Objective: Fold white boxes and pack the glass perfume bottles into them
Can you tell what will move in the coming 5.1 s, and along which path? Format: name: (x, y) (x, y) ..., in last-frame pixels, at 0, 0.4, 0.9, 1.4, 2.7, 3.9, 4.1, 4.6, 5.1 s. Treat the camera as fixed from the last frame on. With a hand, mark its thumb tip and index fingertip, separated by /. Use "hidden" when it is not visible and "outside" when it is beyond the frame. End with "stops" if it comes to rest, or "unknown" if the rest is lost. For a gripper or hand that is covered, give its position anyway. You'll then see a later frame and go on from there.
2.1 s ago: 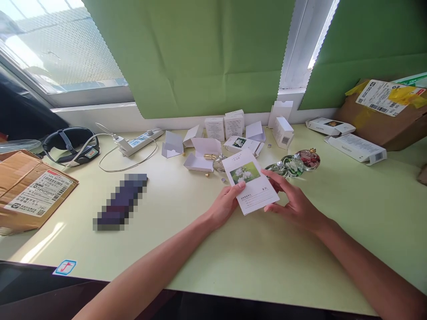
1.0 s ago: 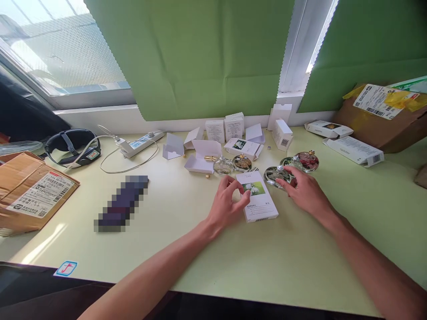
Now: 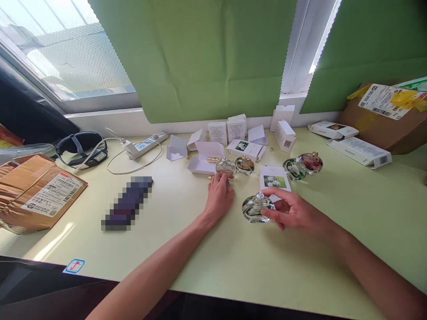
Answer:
white perfume carton with flower picture: (275, 182) (275, 182) (275, 182) (270, 177) (299, 158) (312, 209) stops
plain white folding box insert: (206, 158) (206, 158) (206, 158) (207, 154) (222, 128) (281, 145) (273, 142) (281, 149) (287, 156)
left hand: (226, 190)/(233, 180) (228, 189)/(235, 179) (215, 174)/(217, 165) (198, 168)/(201, 166) (202, 125)/(205, 122) (251, 126)/(257, 120) (247, 125)/(252, 120) (262, 142)/(272, 140) (268, 153)/(270, 137)
right hand: (263, 212)/(258, 198) (260, 205)/(255, 196) (277, 184)/(266, 177) (269, 192)/(259, 179) (320, 160)/(304, 153) (300, 173)/(307, 120) (298, 168)/(291, 101) (281, 141)/(271, 121) (285, 147)/(271, 120)

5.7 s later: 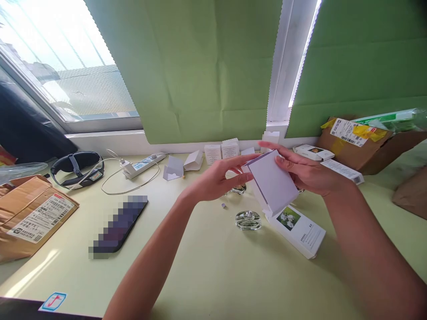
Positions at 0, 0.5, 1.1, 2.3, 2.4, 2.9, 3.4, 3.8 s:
round clear glass perfume bottle: (248, 220) (248, 220) (248, 220) (249, 216) (247, 210) (245, 205) stops
plain white folding box insert: (272, 182) (275, 183) (276, 183) (298, 173) (299, 179) (291, 185) (301, 180) (293, 188)
left hand: (254, 177)/(265, 157) (252, 183)/(266, 157) (262, 190)/(267, 159) (244, 218)/(243, 210) (242, 214)/(241, 206) (264, 195)/(263, 175) (265, 190)/(272, 166) (268, 196)/(274, 168)
right hand: (275, 158)/(262, 144) (275, 159)/(261, 145) (272, 155)/(256, 146) (293, 148)/(282, 140) (289, 155)/(278, 148) (279, 161)/(267, 152) (288, 157)/(277, 149) (278, 164)/(266, 157)

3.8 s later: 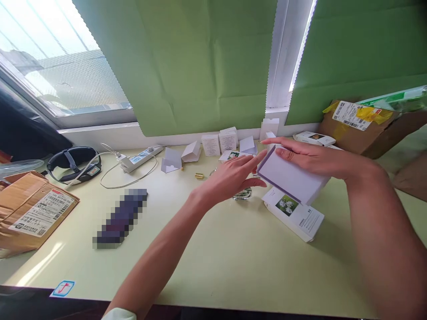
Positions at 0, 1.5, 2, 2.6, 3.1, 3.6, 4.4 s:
white perfume carton with flower picture: (294, 212) (294, 212) (294, 212) (298, 213) (287, 203) (282, 204) (268, 220)
plain white folding box insert: (292, 174) (280, 144) (288, 145) (287, 155) (300, 126) (284, 150) (260, 176)
left hand: (266, 183)/(272, 154) (273, 172)/(268, 178) (285, 198)/(272, 182) (278, 205)/(266, 205) (275, 194)/(279, 184) (259, 188)/(269, 185) (245, 192)/(246, 190)
right hand: (276, 150)/(264, 144) (293, 159)/(282, 143) (299, 153)/(292, 147) (301, 161)/(290, 148) (313, 138)/(300, 128) (304, 156)/(281, 148) (281, 181)/(262, 171)

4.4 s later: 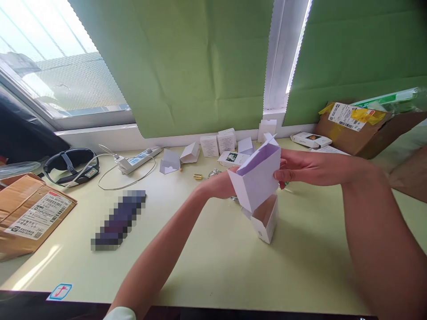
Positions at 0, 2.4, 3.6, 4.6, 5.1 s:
white perfume carton with flower picture: (265, 219) (262, 205) (265, 202) (263, 197) (264, 198)
plain white folding box insert: (257, 176) (256, 176) (264, 175) (264, 170) (264, 171)
left hand: (243, 193)/(244, 190) (250, 194)/(255, 190) (252, 184)/(260, 178) (260, 178)/(259, 169) (257, 179)/(256, 172)
right hand: (278, 181)/(259, 171) (274, 182)/(260, 171) (283, 182)/(269, 172) (279, 179)/(278, 173) (274, 172)/(274, 169)

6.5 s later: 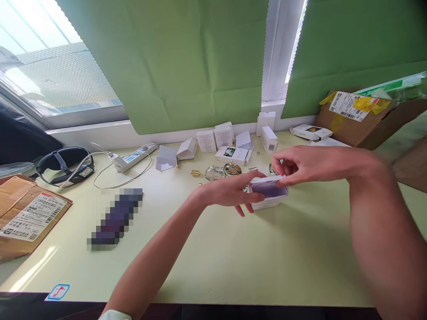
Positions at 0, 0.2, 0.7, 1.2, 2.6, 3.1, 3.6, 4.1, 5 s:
white perfume carton with flower picture: (268, 196) (271, 198) (270, 201) (268, 195) (273, 190) (260, 189) (268, 192) (270, 194) (266, 190)
plain white folding box insert: (269, 188) (271, 193) (270, 198) (268, 184) (269, 176) (261, 171) (269, 177) stops
left hand: (269, 198)/(270, 181) (267, 207)/(273, 189) (262, 210)/(260, 209) (267, 192)/(268, 183) (260, 170)/(262, 172) (255, 159)/(256, 169) (260, 166)/(261, 173) (257, 168)/(264, 169) (261, 165)/(262, 169)
right hand: (281, 185)/(287, 178) (281, 195)/(279, 184) (276, 200)/(274, 194) (271, 192)/(276, 182) (269, 164)/(271, 164) (270, 165)/(258, 161) (275, 167)/(266, 171) (278, 168)/(270, 168) (282, 171)/(275, 172)

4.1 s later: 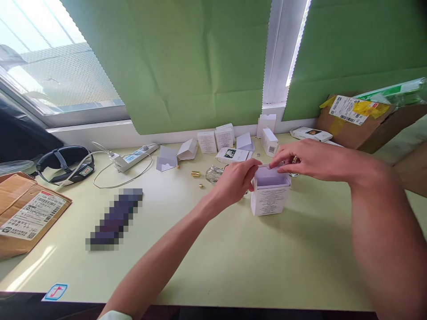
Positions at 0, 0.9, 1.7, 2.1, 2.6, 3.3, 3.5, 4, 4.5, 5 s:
white perfume carton with flower picture: (270, 196) (267, 192) (272, 184) (275, 191) (272, 194) (274, 197) (274, 197) (274, 197) (275, 197) (267, 152)
plain white folding box insert: (272, 179) (271, 181) (270, 177) (274, 179) (274, 181) (275, 187) (275, 187) (275, 187) (278, 189) (266, 135)
round clear glass perfume bottle: (279, 169) (279, 169) (279, 169) (279, 169) (279, 169) (279, 169) (279, 169) (279, 169) (279, 170) (289, 180)
left hand: (258, 170)/(264, 171) (262, 167)/(263, 171) (268, 185)/(264, 160) (271, 183)/(265, 168) (266, 182)/(265, 174) (247, 169)/(248, 157) (241, 166)/(242, 160) (251, 193)/(254, 176) (270, 198)/(260, 191) (260, 149)/(249, 146)
right hand: (279, 170)/(271, 170) (283, 173)/(276, 174) (272, 174)/(275, 179) (271, 177)/(276, 179) (290, 158)/(283, 153) (301, 148)/(301, 140) (299, 156)/(303, 148) (302, 164)/(306, 163) (280, 179)/(292, 177) (292, 186)/(301, 179)

